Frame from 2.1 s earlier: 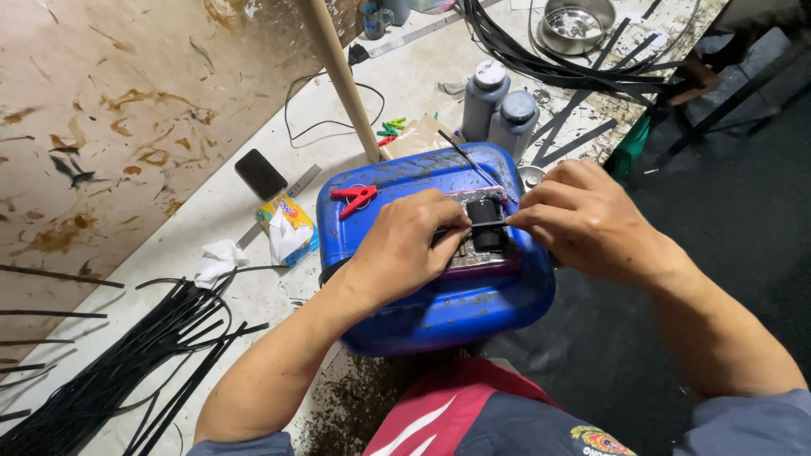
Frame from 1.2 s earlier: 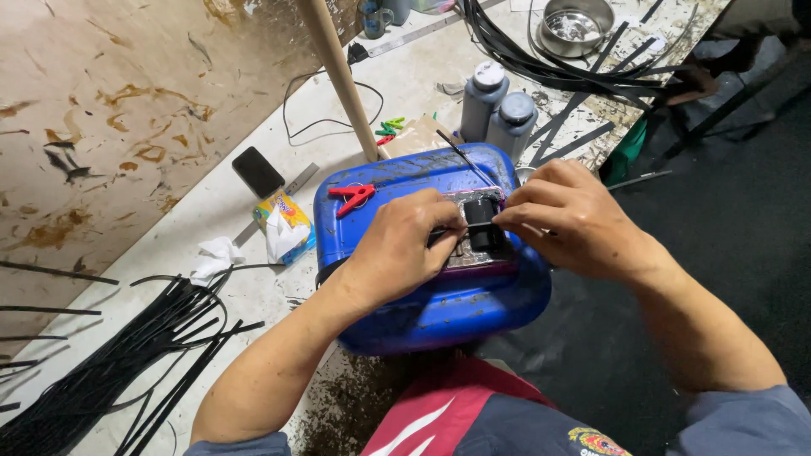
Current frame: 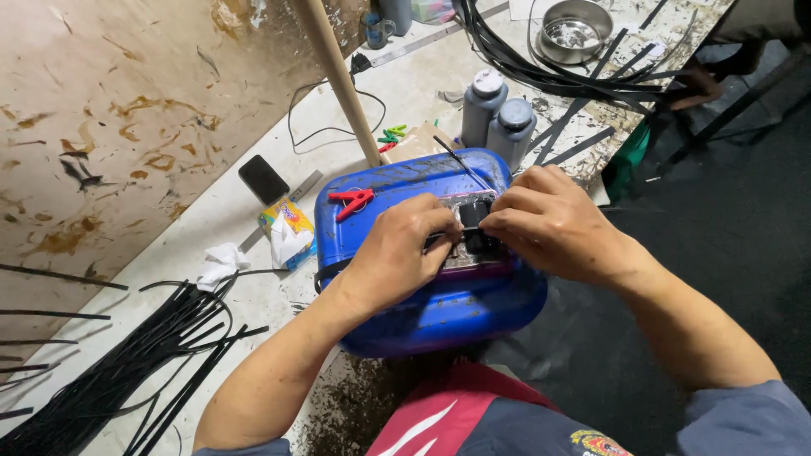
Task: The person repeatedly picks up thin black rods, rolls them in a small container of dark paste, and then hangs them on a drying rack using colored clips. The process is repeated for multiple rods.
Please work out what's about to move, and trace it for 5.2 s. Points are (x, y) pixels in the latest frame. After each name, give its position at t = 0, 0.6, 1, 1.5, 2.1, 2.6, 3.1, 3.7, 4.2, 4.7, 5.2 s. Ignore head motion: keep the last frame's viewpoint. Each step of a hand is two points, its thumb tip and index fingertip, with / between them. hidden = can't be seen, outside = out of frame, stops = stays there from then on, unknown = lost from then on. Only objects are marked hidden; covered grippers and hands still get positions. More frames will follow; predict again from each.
long black strap: (471, 228) (475, 230) (485, 229) (492, 229) (489, 229) (493, 229) (496, 232) (495, 231) (478, 234) (487, 234) (495, 233)
right hand: (488, 225)/(491, 227) (488, 224)/(493, 224) (510, 222)/(516, 223) (521, 226)/(524, 222) (515, 225)/(523, 221) (520, 230)/(524, 222) (527, 230)/(530, 227) (524, 228)/(529, 225) (492, 231)/(507, 227) (509, 237)/(521, 226) (523, 236)/(536, 227)

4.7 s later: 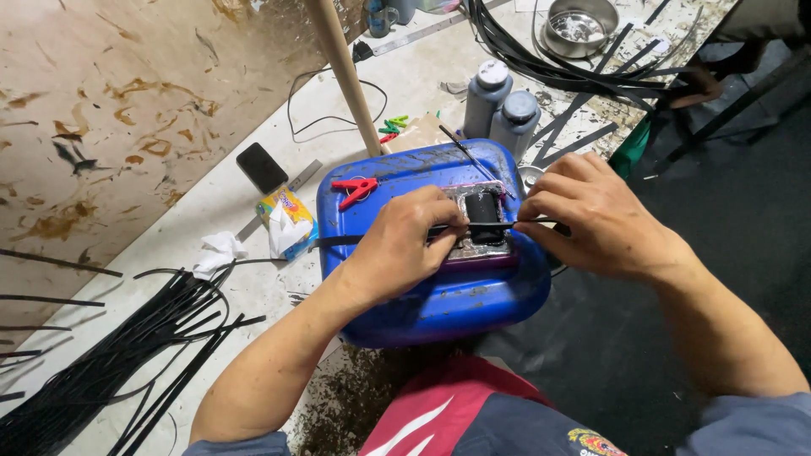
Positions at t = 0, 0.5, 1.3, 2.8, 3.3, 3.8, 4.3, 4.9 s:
right hand: (514, 229)/(526, 218) (527, 228)/(541, 219) (500, 223)/(515, 220) (530, 221)/(542, 218) (530, 222)/(542, 216) (531, 223)/(541, 217) (531, 219)/(541, 214) (539, 215)/(549, 211)

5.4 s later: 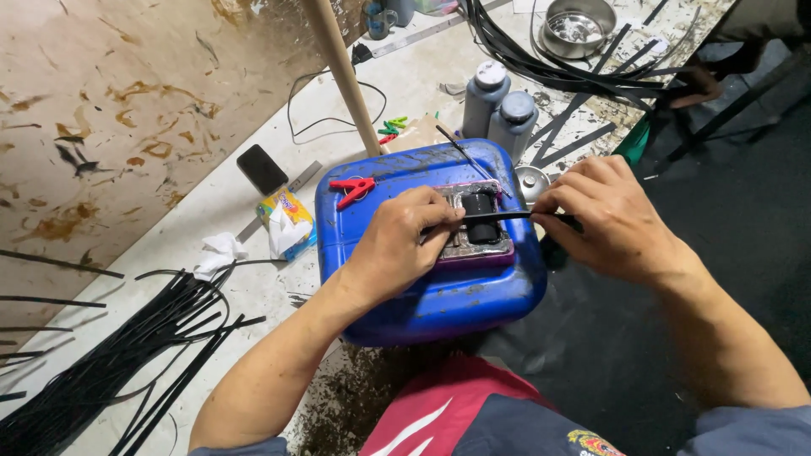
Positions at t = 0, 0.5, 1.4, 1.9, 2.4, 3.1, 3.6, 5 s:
long black strap: (501, 215) (500, 217) (501, 215) (521, 213) (542, 211) (574, 232) (588, 335) outside
left hand: (451, 224)/(460, 224) (454, 223)/(459, 224) (448, 227)/(478, 210) (477, 214)/(489, 190) (498, 214)/(505, 187) (514, 223)/(521, 184) (566, 384)/(550, 399) outside
right hand: (535, 213)/(542, 211) (528, 217)/(538, 213) (542, 210)/(522, 210) (571, 208)/(556, 208) (597, 204)/(580, 205) (626, 246)/(619, 228) (611, 344)/(618, 345) outside

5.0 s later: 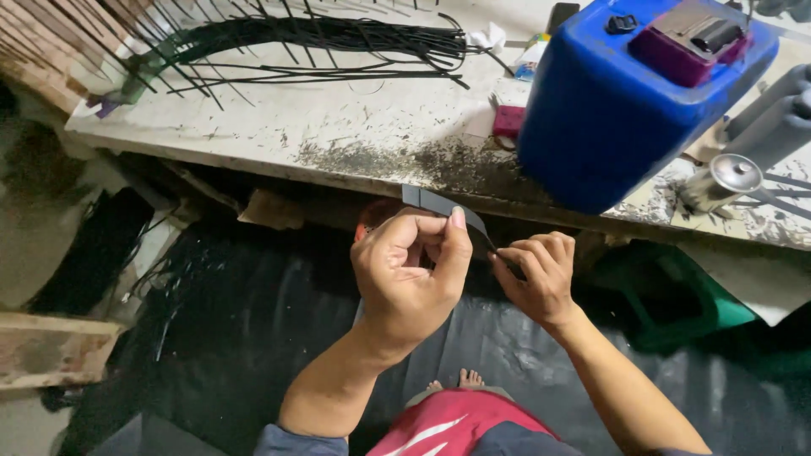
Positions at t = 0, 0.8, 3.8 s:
long black strap: (482, 232) (378, 279) outside
left hand: (457, 217)/(453, 235) (280, 323)/(279, 344) outside
right hand: (495, 254)/(499, 252) (455, 255)/(463, 259) outside

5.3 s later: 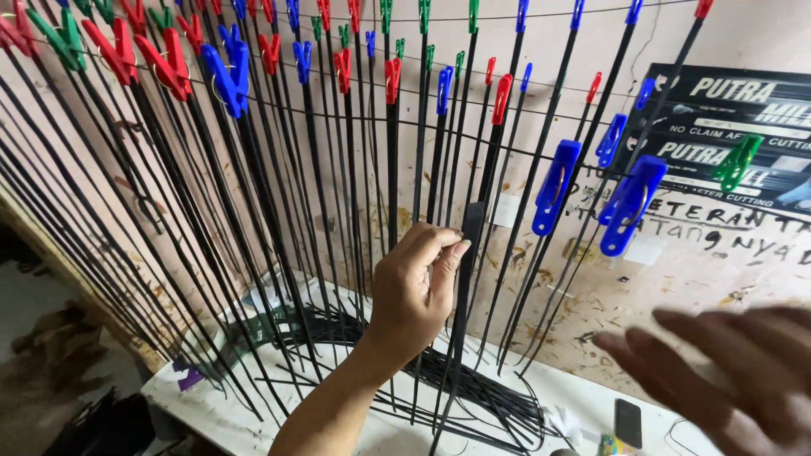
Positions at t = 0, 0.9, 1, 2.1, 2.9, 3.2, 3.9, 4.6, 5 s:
long black strap: (459, 329) (443, 320) (443, 320) (446, 309) (444, 310) (446, 305) (370, 349) (331, 326) (341, 299)
large blue clothespin: (555, 187) (555, 187) (555, 187) (473, 124) (471, 131) (469, 130) (404, 122) (328, 112) (313, 108)
left hand: (459, 248)/(460, 246) (440, 243)/(444, 242) (441, 243)/(444, 243) (454, 212)/(460, 208) (454, 204)/(458, 205) (443, 217)/(446, 172) (399, 235)/(397, 187) (352, 233)/(346, 194) (351, 238)/(340, 194)
right hand: (602, 351)/(637, 340) (548, 243)/(553, 183) (550, 234)/(553, 175) (470, 70)/(468, 69) (466, 84)/(464, 75) (463, 79)/(462, 73) (404, 66)/(400, 68) (314, 63)/(327, 69) (311, 38)/(322, 36)

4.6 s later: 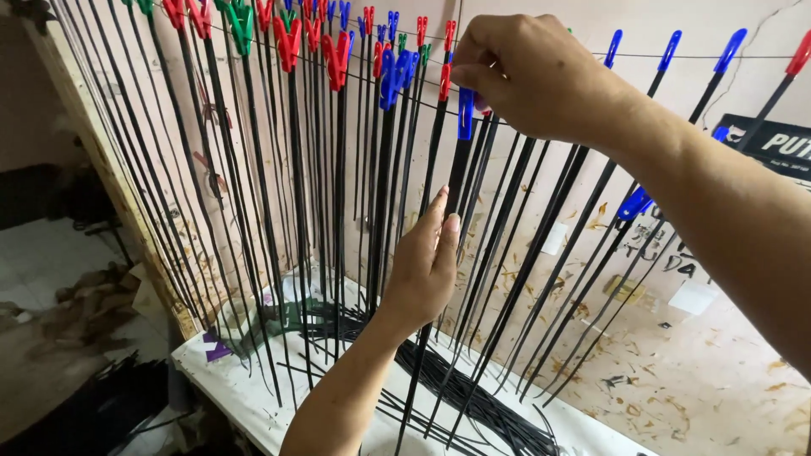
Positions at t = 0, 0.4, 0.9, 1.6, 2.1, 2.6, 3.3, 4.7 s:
long black strap: (431, 298) (443, 275) stops
left hand: (455, 221)/(444, 188) (453, 225)/(440, 188) (453, 235)/(435, 191) (451, 237)/(425, 190) (494, 270)/(474, 214) (563, 322)/(560, 265) (572, 376)/(574, 342) outside
right hand: (457, 71)/(463, 78) (473, 49)/(472, 49) (628, 185)/(633, 155) (716, 230)/(714, 178) (753, 240)/(758, 175) (809, 271)/outside (670, 378)/(681, 370) outside

